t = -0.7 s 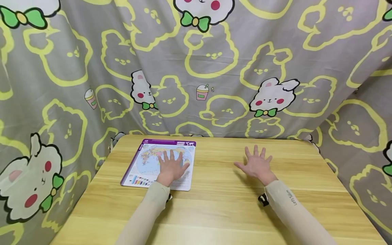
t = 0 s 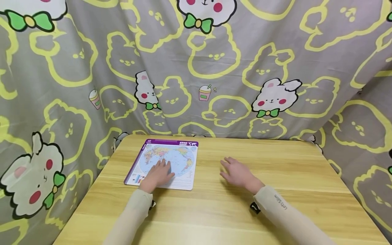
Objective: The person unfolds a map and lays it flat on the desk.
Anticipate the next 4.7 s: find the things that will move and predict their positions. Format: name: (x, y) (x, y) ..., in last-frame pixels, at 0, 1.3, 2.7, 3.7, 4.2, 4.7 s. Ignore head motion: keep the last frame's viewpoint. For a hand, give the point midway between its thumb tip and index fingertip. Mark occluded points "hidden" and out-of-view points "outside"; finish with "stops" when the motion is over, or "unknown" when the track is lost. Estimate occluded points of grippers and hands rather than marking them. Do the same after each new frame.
world map with purple border: (164, 163) (164, 163) (170, 164) (177, 165) (181, 165) (184, 165)
left hand: (171, 169) (143, 175) (148, 182) (154, 182) (158, 182) (161, 182)
right hand: (221, 168) (186, 186) (187, 187) (195, 188) (199, 189) (204, 189)

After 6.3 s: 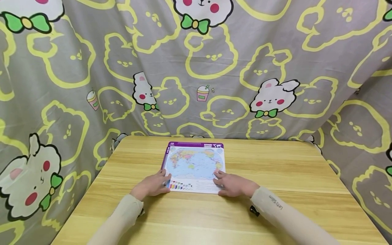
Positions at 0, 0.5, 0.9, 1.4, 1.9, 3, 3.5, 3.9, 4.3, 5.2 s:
world map with purple border: (194, 166) (198, 166) (201, 166) (204, 166) (209, 165) stops
left hand: (170, 184) (174, 185) (178, 185) (182, 185) (186, 184) (188, 185) (190, 184) (190, 186) (192, 188) (194, 192)

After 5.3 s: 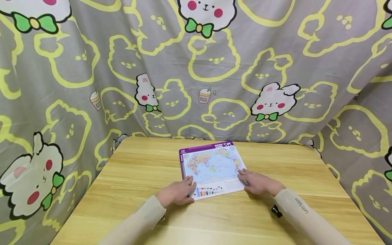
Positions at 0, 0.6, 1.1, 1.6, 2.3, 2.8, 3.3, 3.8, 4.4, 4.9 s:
left hand: (196, 194) (198, 197) (201, 200) (203, 202) (207, 204) (209, 204) (207, 199) (197, 180) (193, 170) (192, 170)
right hand: (242, 184) (244, 182) (245, 180) (246, 178) (247, 174) (247, 173) (247, 175) (236, 185) (220, 197) (212, 203)

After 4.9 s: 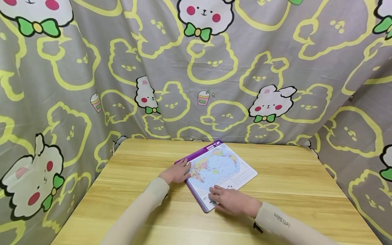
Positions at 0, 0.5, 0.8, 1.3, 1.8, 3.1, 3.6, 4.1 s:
right hand: (211, 203) (211, 205) (211, 205) (211, 204) (212, 205) (216, 208) stops

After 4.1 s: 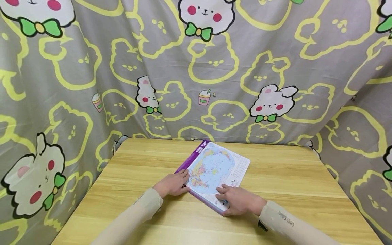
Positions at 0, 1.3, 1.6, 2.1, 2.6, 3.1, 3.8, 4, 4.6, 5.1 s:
left hand: (190, 183) (189, 189) (189, 190) stops
right hand: (219, 207) (224, 208) (224, 207) (226, 205) (227, 203) (229, 201) (232, 198) (232, 198) (234, 195) (236, 193)

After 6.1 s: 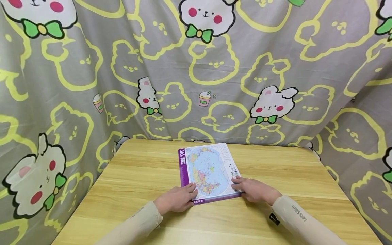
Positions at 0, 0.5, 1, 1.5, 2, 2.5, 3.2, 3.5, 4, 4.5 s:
left hand: (196, 199) (195, 196) (192, 192) (192, 190) (192, 190) (190, 189) (186, 189) stops
right hand: (238, 191) (237, 193) (235, 194) (234, 194) (234, 192) (234, 193) (225, 189) (215, 188) (202, 191) (194, 193)

